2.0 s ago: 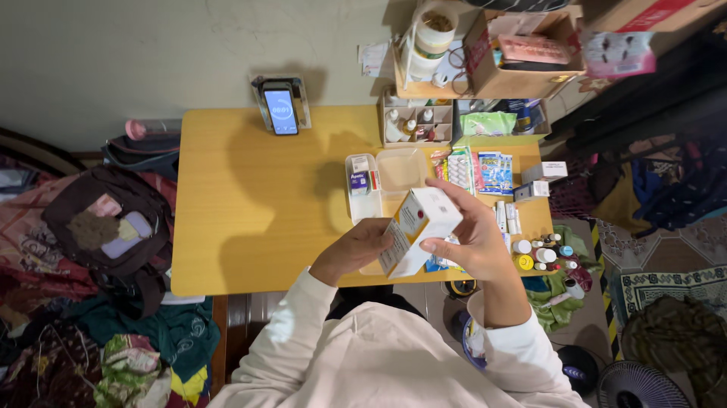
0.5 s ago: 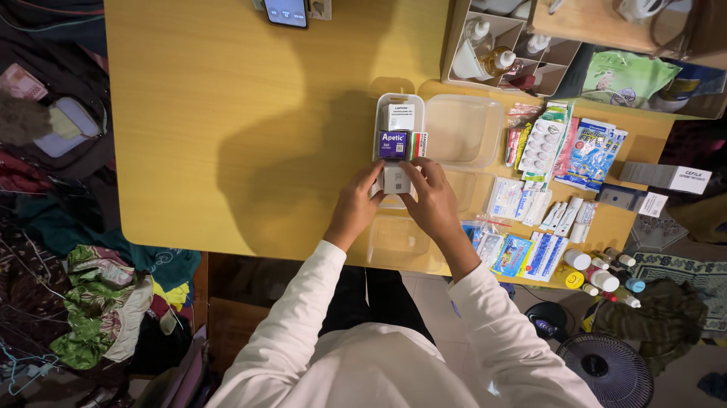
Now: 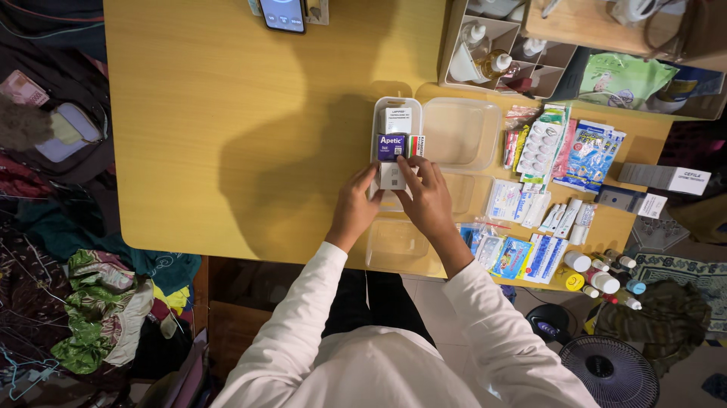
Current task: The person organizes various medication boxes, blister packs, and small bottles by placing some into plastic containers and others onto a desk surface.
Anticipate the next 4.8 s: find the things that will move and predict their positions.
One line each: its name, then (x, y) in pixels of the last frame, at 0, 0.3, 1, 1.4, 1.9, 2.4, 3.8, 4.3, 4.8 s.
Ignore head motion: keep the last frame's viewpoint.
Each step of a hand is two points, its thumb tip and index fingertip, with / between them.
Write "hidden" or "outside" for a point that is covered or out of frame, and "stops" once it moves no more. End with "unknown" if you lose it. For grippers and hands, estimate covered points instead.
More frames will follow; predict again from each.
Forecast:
white and orange medicine box: (392, 176) (393, 171) (413, 176) stops
white and red Cefila box: (670, 179) (670, 179) (670, 179) (670, 179) (670, 179) (670, 179) outside outside outside
left hand: (384, 190)/(379, 161) (385, 179)/(379, 161) (404, 188)/(388, 158) (523, 236)/(512, 186) (663, 293)/(659, 242) (687, 255)/(683, 219) (713, 255)/(726, 209) outside outside
right hand: (397, 190)/(399, 157) (396, 199)/(402, 170) (425, 219)/(475, 180) (538, 270)/(639, 259) (672, 329)/outside (689, 272)/outside outside outside outside

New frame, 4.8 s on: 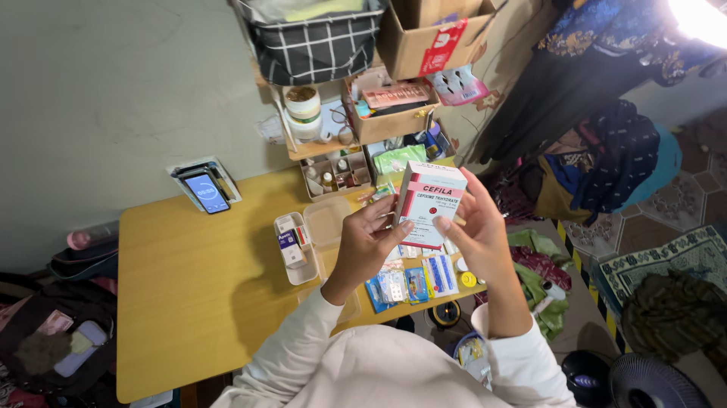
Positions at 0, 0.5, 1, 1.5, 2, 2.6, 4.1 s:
white and red Cefila box: (429, 205) (407, 211) (381, 214) (338, 242) (330, 276) (298, 281) (294, 280)
left hand: (409, 225)/(402, 194) (382, 238)/(378, 205) (371, 257)/(348, 205) (333, 270)/(338, 226) (315, 290)/(325, 260) (288, 297)/(286, 270) (285, 283)/(287, 281)
right hand: (439, 223)/(457, 171) (404, 253)/(410, 205) (364, 255)/(397, 212) (324, 298)/(349, 249) (325, 295)/(316, 238) (304, 292)/(299, 266) (300, 286)/(297, 266)

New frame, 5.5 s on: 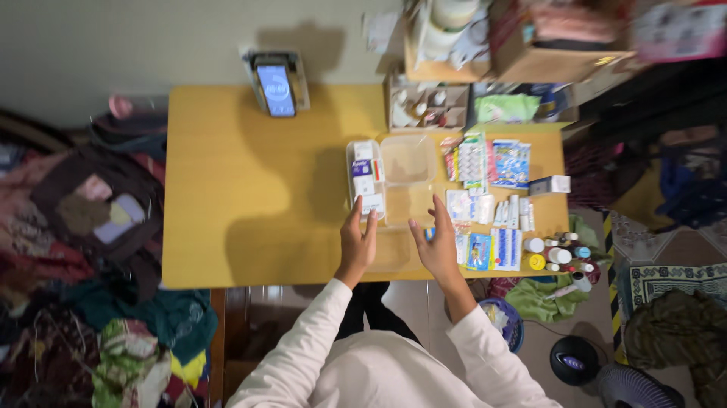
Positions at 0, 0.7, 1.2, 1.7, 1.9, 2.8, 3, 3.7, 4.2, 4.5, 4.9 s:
white and blue Lapifed box: (550, 186) (550, 186) (550, 186) (550, 186) (550, 186) (559, 204) (564, 204) (683, 229) outside outside (713, 258)
left hand: (374, 212)/(361, 195) (484, 223)/(479, 186) (538, 228)/(534, 195) (571, 227)/(562, 204) (564, 222)/(554, 203) (551, 209)/(540, 196) (557, 210)/(546, 198) (652, 251)/(645, 214) (719, 288)/(703, 237) (726, 292)/(717, 243) (676, 279)/(678, 258)
right hand: (411, 222)/(436, 195) (513, 254)/(572, 235) (566, 264)/(627, 254) (593, 250)/(637, 240) (579, 241)/(615, 230) (547, 208)/(566, 203) (553, 209)/(569, 203) (703, 227)/(711, 205) outside outside outside

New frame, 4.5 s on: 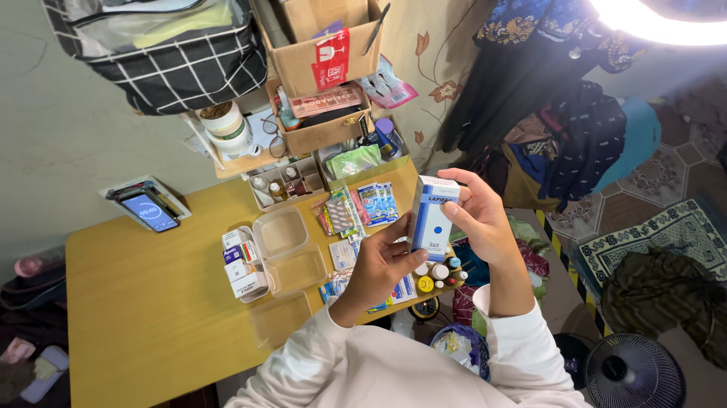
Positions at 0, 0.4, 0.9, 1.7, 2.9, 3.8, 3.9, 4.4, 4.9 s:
white and blue Lapifed box: (434, 219) (412, 228) (332, 252) (209, 295) (221, 261) stops
left hand: (425, 254)/(420, 213) (398, 257)/(408, 236) (311, 271)/(335, 260) (196, 323)/(209, 299) (225, 271)/(214, 254) (230, 275)/(206, 253) (226, 276)/(200, 253) (186, 283)/(166, 263) (214, 301)/(206, 270)
right hand: (446, 206)/(440, 175) (430, 209)/(411, 177) (335, 246)/(326, 208) (208, 292)/(211, 253) (221, 268)/(216, 248) (229, 275)/(226, 242) (228, 276)/(226, 241) (226, 281)/(233, 239) (250, 316)/(266, 276)

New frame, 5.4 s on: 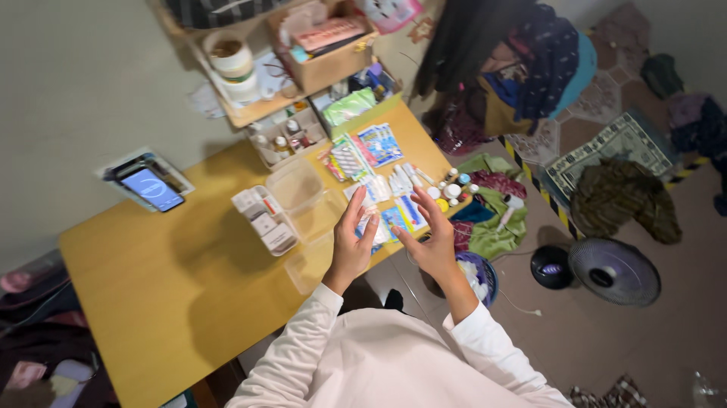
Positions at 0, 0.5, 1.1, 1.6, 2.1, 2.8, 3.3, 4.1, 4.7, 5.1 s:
small bottle with yellow cap: (441, 205) (441, 205) (441, 205) (441, 205) (442, 217) (472, 201) (479, 200) (366, 252) (305, 286) (302, 291)
left hand: (374, 214)/(362, 186) (451, 211)/(438, 186) (456, 220)/(446, 204) (443, 223)/(435, 212) (442, 225)/(434, 215) (467, 214)/(461, 198) (463, 213)/(458, 193) (358, 264)/(351, 241) (297, 298)/(291, 277) (297, 300)/(291, 285)
right hand: (394, 229)/(417, 189) (484, 220)/(510, 186) (473, 221)/(488, 207) (440, 230)/(451, 222) (435, 228)/(446, 223) (462, 212)/(477, 199) (470, 212)/(488, 190) (365, 268)/(373, 236) (306, 299)/(309, 271) (303, 303)/(301, 278)

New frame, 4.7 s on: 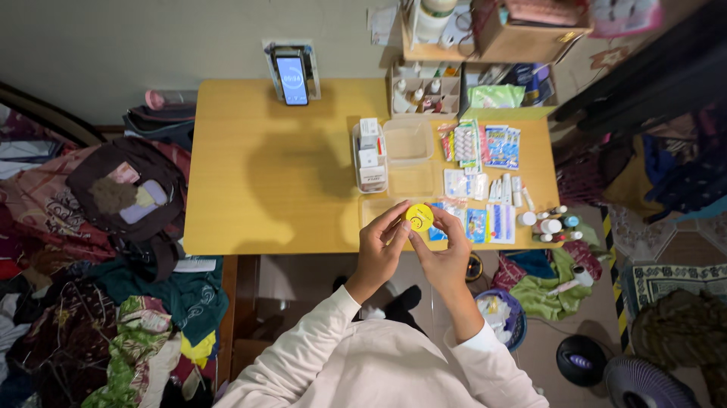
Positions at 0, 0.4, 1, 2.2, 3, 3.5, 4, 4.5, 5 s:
small bottle with yellow cap: (418, 218) (395, 223) (380, 228) (373, 221) (380, 215) stops
left hand: (406, 224)/(408, 203) (387, 230)/(387, 214) (374, 231)/(373, 221) (363, 229)/(361, 217) (376, 220)/(369, 202) (408, 230)/(404, 203) (447, 235)/(443, 206) (507, 246)/(508, 218) (554, 254)/(554, 232)
right hand: (410, 231)/(430, 207) (389, 236)/(403, 212) (375, 234)/(385, 219) (370, 223)/(375, 211) (381, 230)/(402, 203) (410, 251)/(439, 218) (442, 264)/(479, 232) (508, 273)/(553, 253) (567, 281)/(608, 268)

